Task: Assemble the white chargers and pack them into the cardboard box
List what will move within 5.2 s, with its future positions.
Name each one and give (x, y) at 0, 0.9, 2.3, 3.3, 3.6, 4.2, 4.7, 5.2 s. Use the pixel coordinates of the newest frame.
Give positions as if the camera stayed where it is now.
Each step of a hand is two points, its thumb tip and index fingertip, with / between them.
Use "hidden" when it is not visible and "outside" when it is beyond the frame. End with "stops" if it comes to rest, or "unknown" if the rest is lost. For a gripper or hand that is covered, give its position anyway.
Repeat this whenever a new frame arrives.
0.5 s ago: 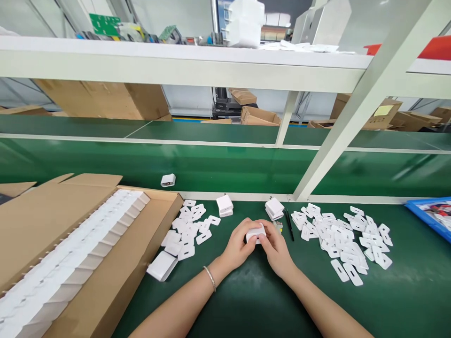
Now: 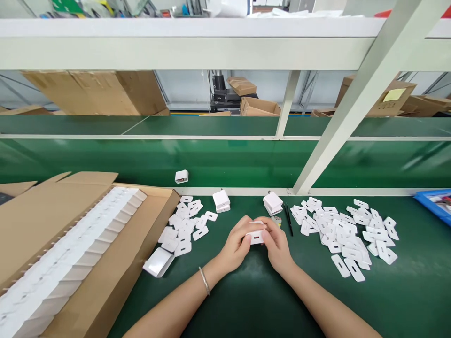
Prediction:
white charger body: (255, 234) (254, 231) (249, 226) (251, 220) (252, 221) (249, 221) (252, 226) (254, 232)
white slotted cover plate: (255, 238) (255, 233) (250, 228) (256, 241) (257, 245) stops
white slotted cover plate: hidden hidden hidden hidden hidden (303, 214) (264, 225) (260, 229)
left hand: (251, 234)/(264, 229) (253, 232)/(265, 224) (248, 226)/(256, 218) (249, 222)/(253, 214) (250, 224)/(253, 215) (238, 213)/(250, 217) (244, 217)/(254, 223) (247, 222)/(257, 226)
right hand: (259, 229)/(253, 224) (260, 225)/(254, 224) (255, 220)/(254, 216) (272, 197)/(273, 184) (284, 192)/(285, 185) (297, 213)/(300, 213) (266, 228)/(264, 221) (260, 232)/(259, 230)

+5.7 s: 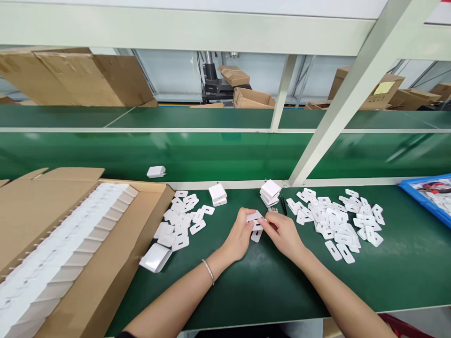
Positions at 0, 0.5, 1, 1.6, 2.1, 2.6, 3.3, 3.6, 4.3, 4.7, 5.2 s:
white charger body: (253, 220) (255, 223) (257, 224) (257, 223) (257, 224) (255, 222) (213, 186) stops
white charger body: (156, 172) (156, 172) (156, 172) (156, 172) (156, 172) (156, 172) (267, 166) (263, 155) (250, 215) (240, 217) (242, 212)
white slotted cover plate: (254, 217) (255, 223) (258, 226) (258, 230) (258, 225) (255, 225) hidden hidden hidden hidden hidden
left hand: (252, 217)/(255, 215) (256, 221)/(261, 217) (254, 220)/(265, 220) (253, 225)/(266, 222) (256, 225)/(265, 218) (252, 223)/(263, 215) (215, 191)/(211, 180) (211, 197)/(212, 178) (254, 224)/(250, 206) (249, 219)/(236, 209) (245, 216)/(241, 202)
right hand: (259, 217)/(273, 231) (258, 217)/(257, 216) (258, 222)/(258, 221) (261, 224)/(255, 217) (263, 216)/(256, 220) (253, 224)/(255, 217) (270, 171)/(266, 163) (266, 162)/(261, 150) (277, 213)/(275, 202) (293, 205)/(295, 203) (288, 205)/(289, 200)

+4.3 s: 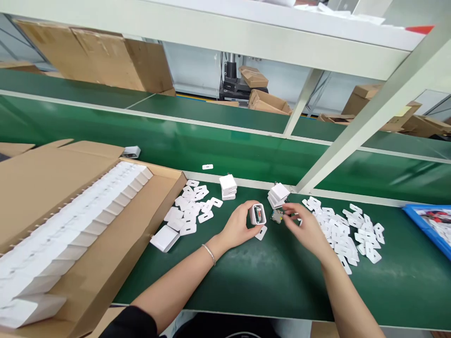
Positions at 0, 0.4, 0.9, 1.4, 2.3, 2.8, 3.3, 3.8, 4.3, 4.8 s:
white charger body: (258, 214) (249, 214) (250, 210) (251, 212) (248, 225) (247, 226) (248, 226) (248, 226) (252, 221) (249, 211)
black tweezers: (289, 214) (289, 214) (289, 212) (313, 192) (294, 233) (289, 236) (287, 233) (289, 233) (369, 222) (369, 204)
left hand: (261, 223)/(259, 205) (258, 218)/(248, 206) (253, 215)/(252, 200) (257, 215)/(252, 200) (257, 227)/(247, 221) (256, 220)/(245, 226) (256, 220)/(246, 226) (255, 221)/(246, 226) (259, 218)/(253, 213) (257, 210)/(251, 205)
right hand: (283, 216)/(282, 205) (297, 211)/(299, 210) (293, 211)/(294, 207) (321, 195)/(319, 190) (277, 231)/(274, 232) (273, 231)/(269, 234) (273, 228)/(271, 236) (277, 228)/(273, 234) (360, 211)/(342, 209) unknown

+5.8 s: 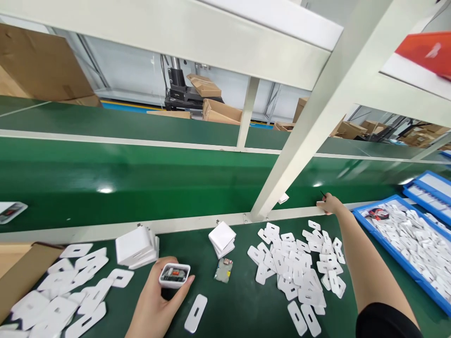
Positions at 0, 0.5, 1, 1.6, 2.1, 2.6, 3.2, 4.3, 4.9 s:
white charger body: (174, 276) hidden hidden (182, 271) (158, 325) outside (152, 337) outside outside
white charger body: (283, 198) (283, 198) (307, 194) (242, 315) (239, 300) stops
black tweezers: (324, 196) (334, 193) (311, 191) (291, 232) hidden hidden hidden hidden hidden
right hand: (316, 204)/(320, 203) (321, 199)/(325, 200) (302, 198)/(306, 196) (246, 332)/(242, 298) outside outside outside outside outside

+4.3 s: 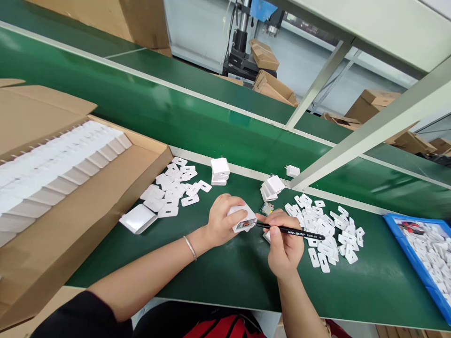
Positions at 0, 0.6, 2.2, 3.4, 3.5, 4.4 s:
white charger body: (243, 219) (243, 219) (248, 203) (241, 196) (243, 198) (242, 224)
white charger body: (292, 171) hidden (313, 205) (284, 182) stops
white slotted cover plate: (248, 226) (248, 226) (248, 226) (248, 226) (245, 226) (239, 223)
black tweezers: (290, 231) (290, 226) (333, 208) (289, 229) stops
left hand: (251, 214)/(247, 215) (250, 215)/(245, 217) (253, 207)/(249, 200) (251, 203)/(242, 192) (239, 192)/(243, 192) (236, 222)/(244, 219)
right hand: (275, 226)/(269, 226) (277, 224)/(271, 225) (316, 214)/(320, 200) (259, 228)/(246, 219) (253, 225)/(243, 224) (247, 228)/(247, 213)

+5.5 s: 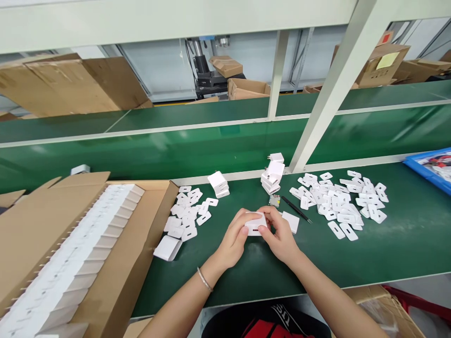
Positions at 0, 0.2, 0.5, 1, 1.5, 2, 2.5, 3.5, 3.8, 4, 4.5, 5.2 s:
white charger body: (255, 223) (253, 223) (253, 221) (241, 206) (239, 204) (246, 204) (242, 205) (233, 203) (238, 210) (240, 212) (242, 213) (245, 215)
white charger body: (276, 158) (276, 158) (276, 158) (276, 158) (276, 158) (343, 145) (316, 167) (255, 216) (255, 216) (255, 216) (255, 216) hidden
white slotted cover plate: (255, 229) (253, 231) (253, 227) (236, 205) (238, 207) (241, 204) (242, 208) (221, 251) (221, 251) (221, 251) hidden hidden
white slotted cover plate: hidden hidden hidden hidden hidden hidden hidden (299, 193) (301, 191) (272, 202) (241, 215) (246, 218)
left hand: (247, 227)/(262, 218) (247, 227)/(261, 220) (244, 222)/(258, 217) (241, 212)/(242, 208) (234, 200)/(238, 197) (246, 200)/(249, 200) (249, 207)/(243, 200) (225, 197)/(234, 201) (225, 202)/(240, 205) (226, 204)/(242, 208) unknown
right hand: (257, 223)/(256, 216) (260, 223)/(254, 217) (257, 222)/(254, 214) (275, 215)/(268, 196) (324, 191)/(327, 181) (334, 147)/(342, 142) unknown

